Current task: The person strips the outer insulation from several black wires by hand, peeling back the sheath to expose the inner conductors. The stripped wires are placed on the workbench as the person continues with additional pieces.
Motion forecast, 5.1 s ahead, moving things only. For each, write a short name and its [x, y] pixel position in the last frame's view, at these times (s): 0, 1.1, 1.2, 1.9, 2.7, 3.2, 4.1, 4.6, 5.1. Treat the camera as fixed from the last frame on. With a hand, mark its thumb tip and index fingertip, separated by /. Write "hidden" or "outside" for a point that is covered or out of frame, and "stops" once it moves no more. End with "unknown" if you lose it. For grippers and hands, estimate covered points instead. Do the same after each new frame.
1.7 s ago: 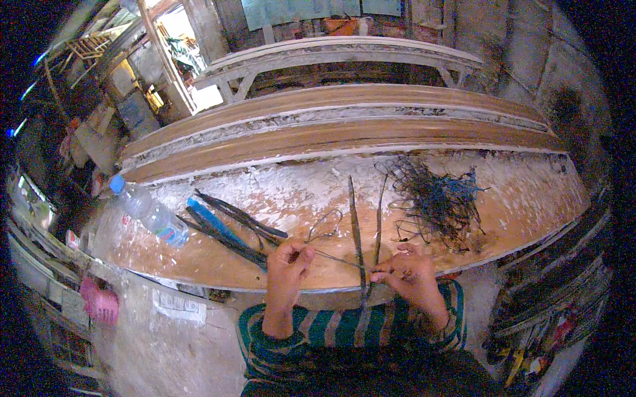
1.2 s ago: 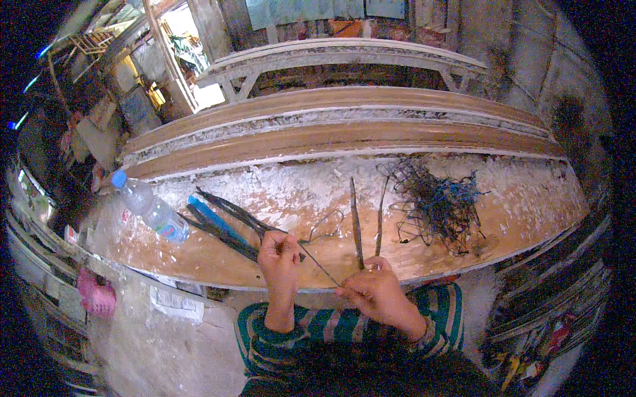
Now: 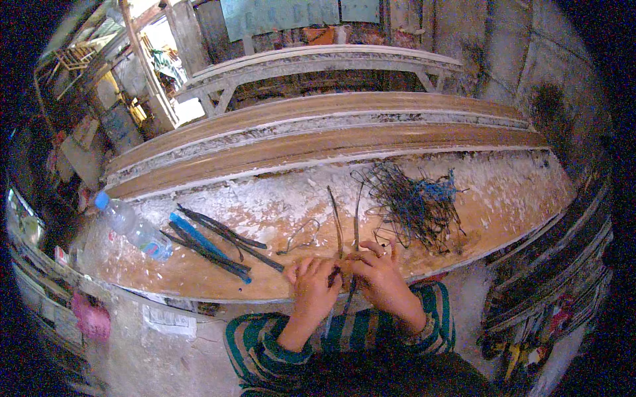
flat black wire: [339, 236] [365, 259] [365, 259] [338, 246] [343, 220] [353, 235] [334, 211] [327, 208] [344, 248]
left hand: [338, 277]/[335, 262] [305, 270]/[307, 262] [306, 271]/[309, 263] [297, 259]/[299, 251] [334, 271]/[338, 268] [339, 278]/[337, 274] [345, 283]/[344, 276] [341, 282]/[342, 276] [348, 287]/[344, 283]
right hand: [356, 278]/[341, 265] [414, 247]/[418, 250] [417, 245]/[421, 250] [447, 243]/[438, 227] [347, 274]/[350, 272] [345, 279]/[351, 277] [344, 283]/[351, 276] [345, 283]/[354, 278] [357, 270]/[363, 255]

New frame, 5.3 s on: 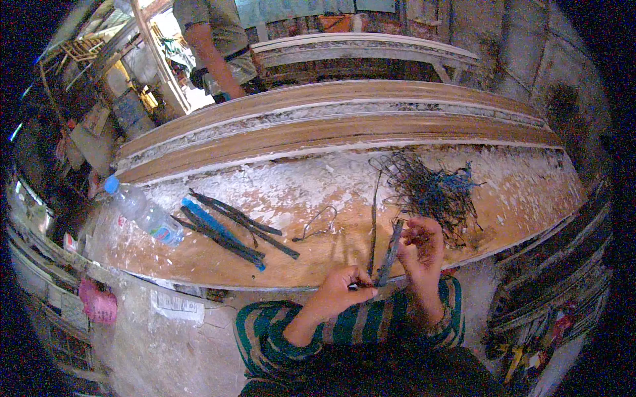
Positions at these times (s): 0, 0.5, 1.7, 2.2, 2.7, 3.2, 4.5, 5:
flat black wire: [391, 252] [406, 264] [338, 249] [312, 255] [314, 236] [355, 225] [380, 227] [379, 236]
left hand: [375, 290]/[369, 287] [379, 303]/[373, 300] [351, 265]/[349, 261] [351, 264]/[349, 261] [348, 267]/[344, 266] [354, 270]/[349, 266] stops
right hand: [398, 246]/[411, 224] [423, 233]/[430, 229] [366, 278]/[367, 272] [365, 268]/[364, 261] [356, 272]/[356, 272] [362, 269]/[365, 269] [373, 278]/[363, 276] [368, 274]/[368, 269]

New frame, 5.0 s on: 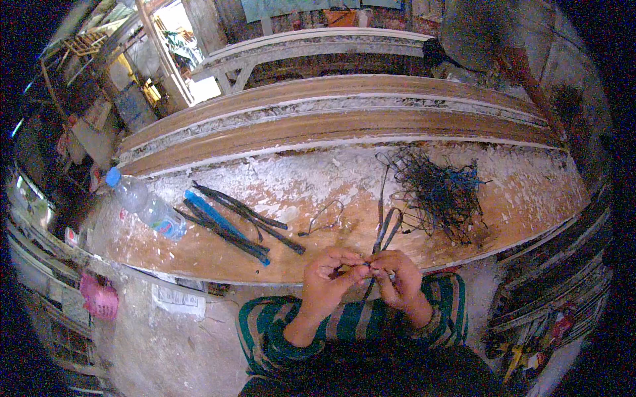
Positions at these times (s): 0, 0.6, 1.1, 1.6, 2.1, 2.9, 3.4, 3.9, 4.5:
flat black wire: [387, 231] [369, 275] [369, 250] [366, 253] [363, 270] [361, 277] [352, 272] [384, 263] [379, 258]
left hand: [363, 267]/[358, 259] [368, 285]/[365, 270] [363, 281]/[355, 255] [358, 271]/[356, 251] [356, 265]/[357, 258] [357, 273]/[358, 270] [339, 252]/[338, 251] [374, 285]/[366, 250] [345, 262]/[345, 243]
right hand: [374, 270]/[375, 265] [374, 269]/[373, 266] [370, 278]/[368, 269] [367, 275]/[367, 267] [368, 268]/[365, 269] [359, 278]/[374, 271] [357, 281]/[372, 279] [371, 266]/[377, 258] [411, 249]/[405, 240]

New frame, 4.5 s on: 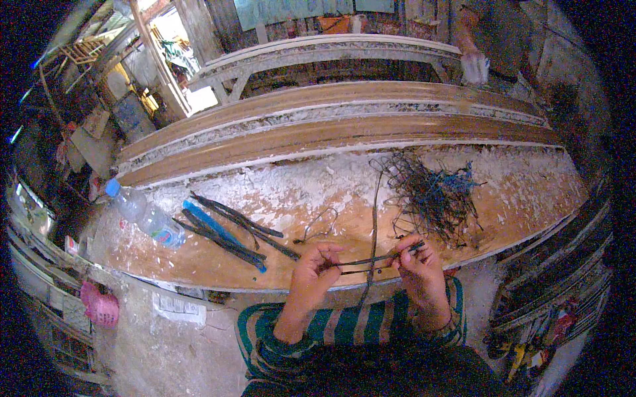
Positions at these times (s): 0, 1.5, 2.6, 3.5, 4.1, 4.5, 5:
flat black wire: [373, 263] [325, 278] [318, 278] [393, 269] [323, 280] [364, 271] [381, 267]
left hand: [340, 268]/[340, 250] [317, 254]/[313, 251] [309, 249]/[301, 249] [383, 305]/[371, 300] [312, 253]/[309, 253] [349, 283]/[349, 277] [361, 295]/[351, 290]
right hand: [403, 253]/[398, 245] [348, 326]/[339, 314] [346, 325]/[337, 315] [405, 240]/[404, 230] [346, 321]/[337, 314] [374, 280]/[384, 277] [397, 249]/[394, 241]

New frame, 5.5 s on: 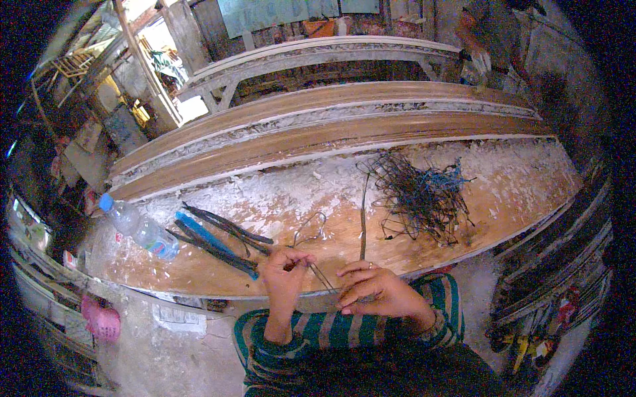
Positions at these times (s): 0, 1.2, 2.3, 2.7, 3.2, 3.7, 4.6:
flat black wire: [322, 278] [328, 275] [393, 263] [368, 257] [349, 257] [338, 270] [412, 227]
left hand: [306, 258]/[306, 255] [313, 256]/[310, 255] [390, 312]/[388, 308] [351, 284]/[342, 285] [319, 264]/[315, 267] [304, 263]/[302, 268] [367, 285]/[368, 272]
right hand: [347, 315]/[340, 306] [361, 312]/[355, 306] [391, 239]/[398, 234] [385, 244]/[382, 239] [384, 250]/[384, 253] [376, 273]/[383, 272] [417, 226]/[418, 221]

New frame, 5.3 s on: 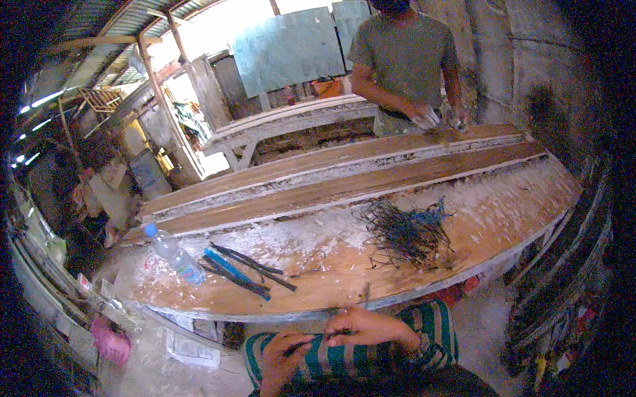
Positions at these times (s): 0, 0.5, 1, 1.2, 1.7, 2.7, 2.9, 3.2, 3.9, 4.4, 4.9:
flat black wire: [364, 301] [338, 371] outside [330, 394] [337, 346] [336, 226] [334, 228] [333, 230] [325, 234] [315, 230] [313, 235]
left hand: [310, 345]/[309, 337] [282, 379]/[279, 372] [274, 396]/[277, 393] [268, 393]/[269, 389] [282, 359]/[279, 353] [334, 257]/[335, 252] [335, 258]/[337, 253] [336, 259]/[339, 254] [334, 258]/[339, 258] [323, 252]/[329, 253] [326, 254]/[330, 253]
right hand: [333, 344]/[330, 337] [394, 364]/[398, 367] [438, 388]/[429, 391] outside/[402, 396] [403, 357]/[395, 349] [336, 255]/[341, 254] [336, 255]/[340, 255] [338, 256]/[342, 254] [337, 258]/[342, 256] [336, 264]/[328, 259] [337, 261]/[338, 256]

